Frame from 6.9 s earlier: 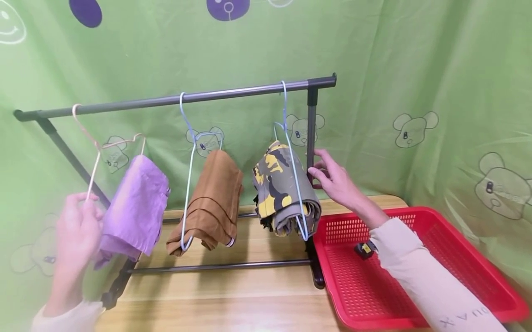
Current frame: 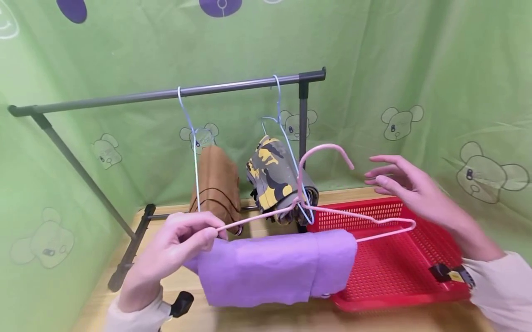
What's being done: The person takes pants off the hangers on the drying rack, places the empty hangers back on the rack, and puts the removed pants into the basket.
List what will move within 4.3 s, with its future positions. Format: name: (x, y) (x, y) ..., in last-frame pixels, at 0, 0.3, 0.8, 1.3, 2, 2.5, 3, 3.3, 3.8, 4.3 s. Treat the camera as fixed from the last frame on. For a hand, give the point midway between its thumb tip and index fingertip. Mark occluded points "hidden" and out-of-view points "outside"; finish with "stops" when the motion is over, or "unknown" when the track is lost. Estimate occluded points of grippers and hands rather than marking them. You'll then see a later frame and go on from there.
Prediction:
pink wire hanger: (299, 203) (312, 188) (318, 179) (319, 174) (318, 176) (313, 169) (320, 173) (317, 171) (322, 173) (318, 172)
purple pants: (274, 268) (288, 263) (291, 256) (288, 253) (283, 253) (290, 253) (292, 263) (293, 268) (290, 262) (292, 266)
left hand: (234, 233) (250, 224) (256, 218) (258, 213) stops
right hand: (385, 170) (403, 170) (458, 171) (395, 225) (374, 232) (368, 235) (363, 239) (364, 243) (358, 249) (358, 244)

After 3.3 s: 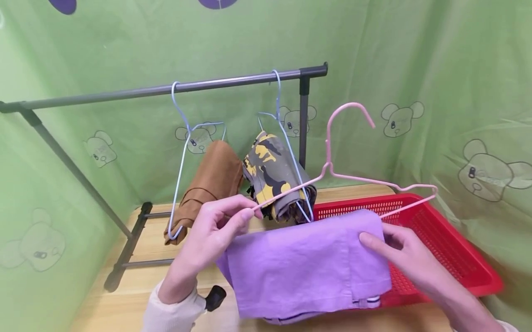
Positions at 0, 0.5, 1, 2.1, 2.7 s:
pink wire hanger: (328, 170) (334, 171) (329, 170) (314, 181) (306, 172)
purple pants: (308, 266) (305, 260) (308, 265) (326, 269) (319, 262)
left hand: (269, 213) (271, 215) (271, 215) (259, 225) (257, 216)
right hand: (370, 234) (366, 241) (367, 236) (375, 231) (376, 223)

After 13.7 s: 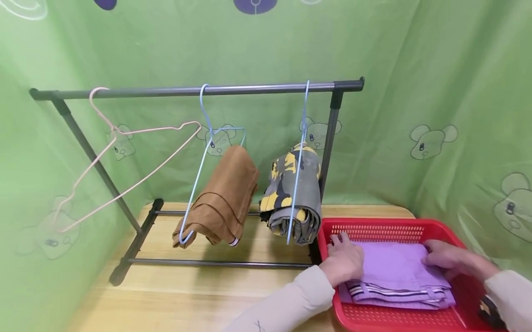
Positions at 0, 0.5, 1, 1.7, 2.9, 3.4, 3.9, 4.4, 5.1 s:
blue wire hanger: (212, 133) (212, 133) (212, 133) (212, 133) (212, 133) (212, 133) (211, 133) (208, 135) (188, 125)

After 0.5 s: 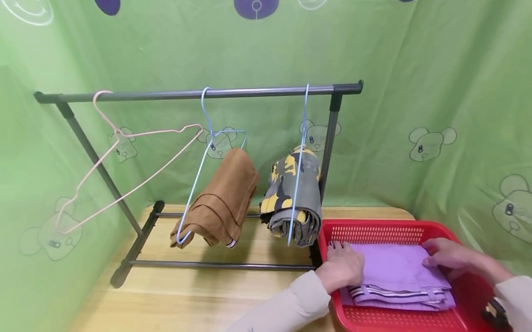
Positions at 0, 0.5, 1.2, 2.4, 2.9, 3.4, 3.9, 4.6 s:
blue wire hanger: (214, 135) (214, 135) (214, 135) (214, 135) (214, 135) (213, 135) (209, 137) (190, 127)
left hand: (366, 269) (372, 278) (386, 280) (200, 181) (205, 182) (212, 190) (202, 190) (173, 191)

